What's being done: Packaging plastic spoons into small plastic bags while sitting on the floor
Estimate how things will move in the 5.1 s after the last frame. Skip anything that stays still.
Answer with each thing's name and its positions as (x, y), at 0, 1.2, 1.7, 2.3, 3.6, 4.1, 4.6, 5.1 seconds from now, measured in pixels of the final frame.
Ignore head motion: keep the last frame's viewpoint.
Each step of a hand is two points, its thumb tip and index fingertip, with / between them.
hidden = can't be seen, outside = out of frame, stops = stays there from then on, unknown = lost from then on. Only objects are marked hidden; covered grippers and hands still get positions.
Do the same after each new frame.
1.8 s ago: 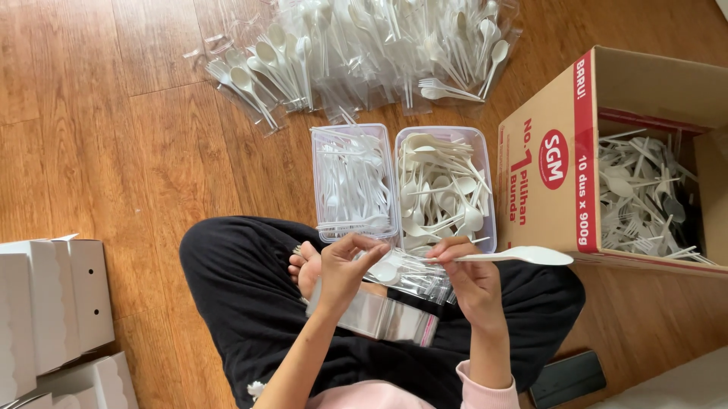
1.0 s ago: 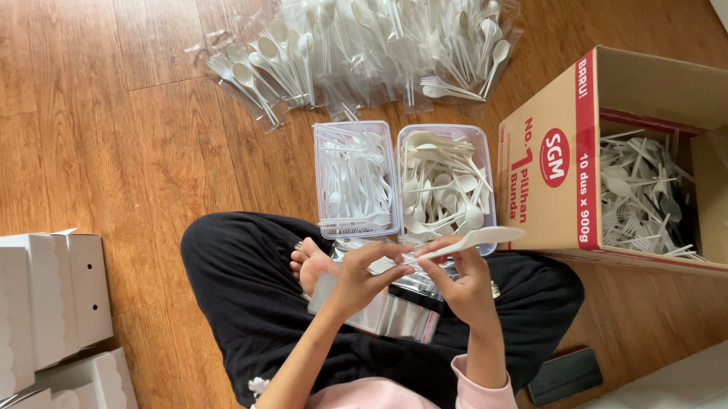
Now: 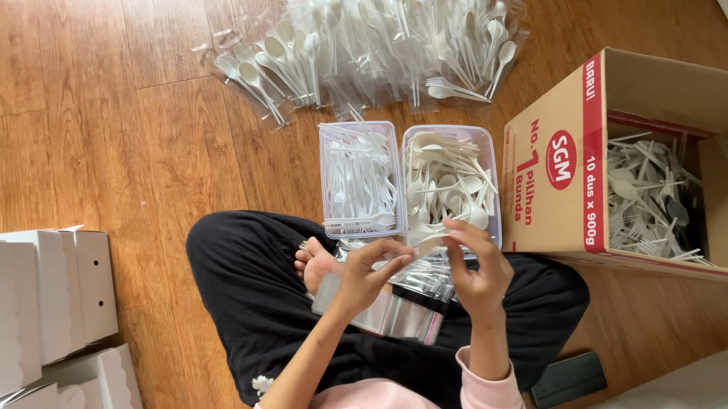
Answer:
small clear plastic bag: (392, 257) (375, 232) (382, 226) (396, 232) hidden hidden (430, 241) (414, 256)
white plastic fork: hidden hidden hidden hidden hidden hidden (534, 239) (507, 268)
left hand: (412, 257)/(413, 251) (386, 240)/(383, 227) (391, 234)/(386, 225) (411, 239)/(405, 230) unknown
right hand: (441, 235)/(448, 233) (390, 212)/(390, 199) (390, 216)/(390, 211) (386, 205)/(388, 206) unknown

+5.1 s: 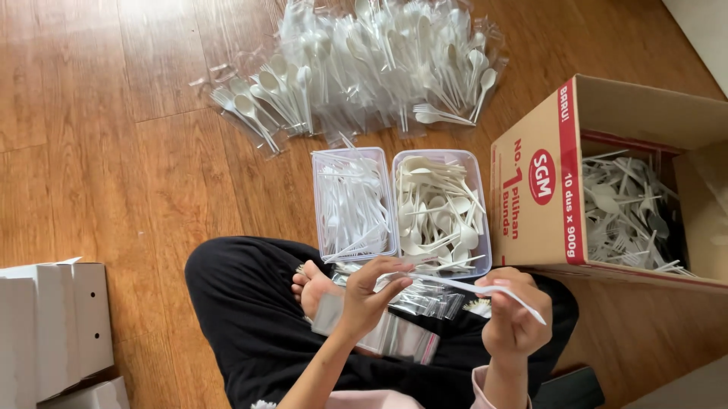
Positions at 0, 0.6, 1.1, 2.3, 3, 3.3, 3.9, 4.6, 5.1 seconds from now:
cream plastic spoon: hidden hidden hidden (381, 276) (381, 275) (379, 278) (376, 284) (378, 288) (367, 283)
small clear plastic bag: (394, 279) (388, 277) (389, 275) (379, 275) (391, 276) (391, 280) stops
white plastic fork: (478, 289) (420, 272) (402, 270) (380, 272) (379, 271) (378, 274) (375, 280) hidden hidden
left hand: (410, 280)/(410, 269) (405, 281)/(407, 273) (400, 279)/(400, 268) (360, 265)/(354, 236) (340, 266)/(341, 254) (337, 257)/(337, 259) (341, 253)/(337, 253) (372, 296)/(372, 272) (385, 328)/(380, 313)
right hand: (500, 297)/(503, 288) (432, 277)/(453, 258) (432, 286)/(431, 278) (434, 284)/(441, 277) (473, 281)/(494, 260) (468, 286)/(469, 272) (452, 284)/(453, 280) (435, 286)/(435, 282) (450, 267)/(450, 265)

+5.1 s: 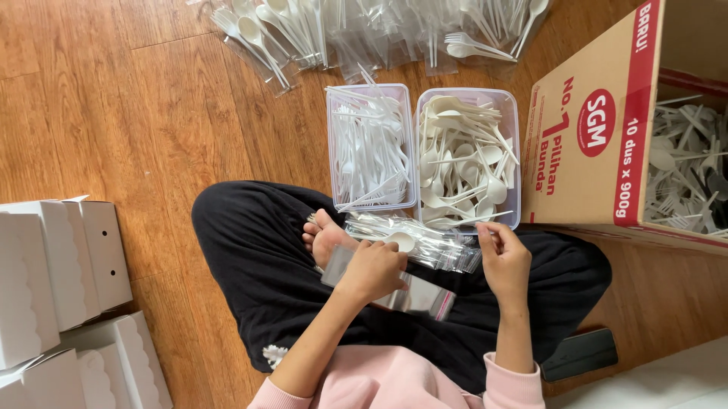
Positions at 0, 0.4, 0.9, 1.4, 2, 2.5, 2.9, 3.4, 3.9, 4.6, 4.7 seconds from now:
cream plastic spoon: hidden hidden (458, 200) (466, 199) (514, 222) (515, 240) (490, 229) (471, 231) (447, 249) (393, 248) (390, 248)
small clear plastic bag: (392, 289) (396, 287) (400, 287) (423, 299) (412, 243) (411, 243) (420, 254) (410, 260) (409, 261) (388, 251) (384, 251)
left hand: (404, 285)/(399, 270) (399, 281)/(400, 270) (388, 274)/(390, 271) (402, 295)/(404, 290) (400, 250)/(401, 213) (407, 241)/(409, 243) (423, 263)/(425, 262) (426, 260)/(418, 260) (426, 258)/(415, 255) (408, 247)/(407, 234) (408, 245)/(407, 233)
right hand: (479, 227)/(479, 225) (457, 203)/(461, 194) (449, 211)/(451, 202) (469, 197)/(480, 194) (517, 231)/(515, 194) (511, 254)/(514, 212) (480, 245)/(559, 200) (474, 235)/(562, 199) (490, 225)/(509, 219) (394, 259)/(405, 241) (388, 262)/(405, 244)

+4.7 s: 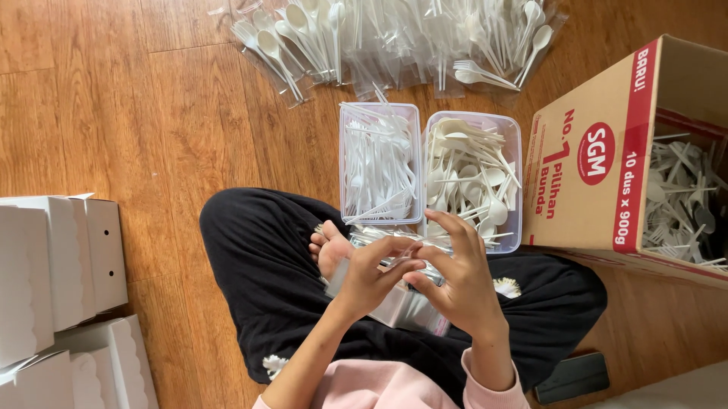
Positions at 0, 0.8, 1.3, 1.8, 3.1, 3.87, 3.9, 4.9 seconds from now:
cream plastic spoon: (403, 261) (379, 253) (365, 249) (366, 231) hidden (394, 281) (394, 281) (404, 273)
small clear plastic bag: (398, 264) (357, 235) (365, 246) (362, 221) (397, 263) (393, 282) (392, 282) (398, 278)
white plastic fork: hidden hidden (404, 205) (395, 230) (509, 253) (408, 251) (407, 251) (403, 262)
left hand: (420, 259)/(420, 247) (372, 233)/(359, 226) (375, 230)/(364, 224) (389, 229)/(388, 223) (417, 267)/(407, 257) (413, 259)/(405, 247) (411, 257)/(403, 245) (407, 249)/(405, 240)
right hand: (404, 275)/(418, 258) (375, 230)/(363, 209) (416, 204)/(418, 191) (414, 246)/(409, 238) (582, 264)/(591, 270) (412, 243)/(413, 234) (413, 243)/(413, 234) (400, 265)/(402, 256)

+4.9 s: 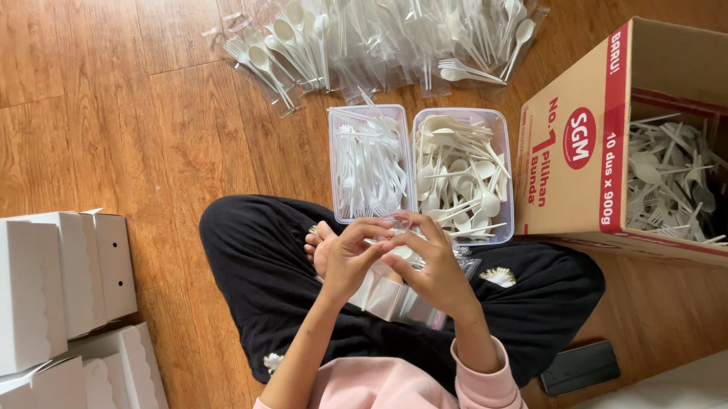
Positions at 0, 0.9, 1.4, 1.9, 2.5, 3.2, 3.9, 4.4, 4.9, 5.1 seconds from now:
cream plastic spoon: (387, 264) (411, 250) (404, 245) (404, 245) (404, 245) hidden hidden hidden hidden hidden
small clear plastic bag: (384, 270) (422, 252) (417, 248) (413, 247) (413, 247) hidden hidden hidden hidden hidden
white plastic fork: (388, 254) (409, 246) hidden hidden hidden hidden hidden hidden hidden hidden
cream plastic spoon: hidden hidden hidden (449, 213) (449, 210) (452, 214) (473, 226) (454, 220) (422, 247) (399, 262)
small clear plastic bag: hidden hidden hidden (396, 295) (403, 299) (393, 267) (395, 264) (396, 270) (398, 284) (389, 285)
left hand: (393, 242)/(390, 233) (393, 276)/(401, 241) (401, 286)/(403, 259) (396, 282)/(400, 276) (393, 292)/(396, 289) (387, 241)/(400, 222) (405, 248)/(412, 243) (411, 252)/(417, 255) (415, 257)/(424, 255) (411, 253)/(419, 249)
right hand: (383, 256)/(386, 248) (466, 264)/(479, 246) (472, 243)/(475, 233) (452, 223)/(449, 208) (449, 211)/(449, 209) (459, 209)/(459, 201) (462, 231)/(489, 213) (437, 233)/(493, 197) (446, 231)/(439, 221) (420, 238)/(414, 231)

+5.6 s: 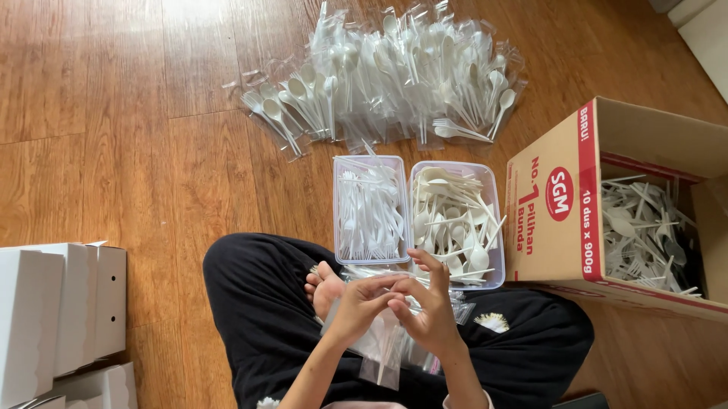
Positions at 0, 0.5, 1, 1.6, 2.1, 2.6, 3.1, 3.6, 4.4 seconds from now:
white plastic fork: hidden hidden hidden hidden (401, 208) (442, 259) (407, 274) (453, 258) (406, 280)
left hand: (402, 294)/(408, 277) (400, 293)/(400, 267) (394, 288)/(399, 269) (393, 287)/(398, 270) (393, 285)/(394, 266) (404, 293)/(398, 271) (407, 299)/(405, 276) stops
right hand: (392, 301)/(392, 296) (393, 236)/(388, 235) (379, 216)/(375, 233) (374, 248)/(380, 237) (424, 220)/(423, 208) (488, 247)/(492, 243) (423, 254)/(430, 246) (491, 250)/(505, 248) (423, 257)/(424, 249)

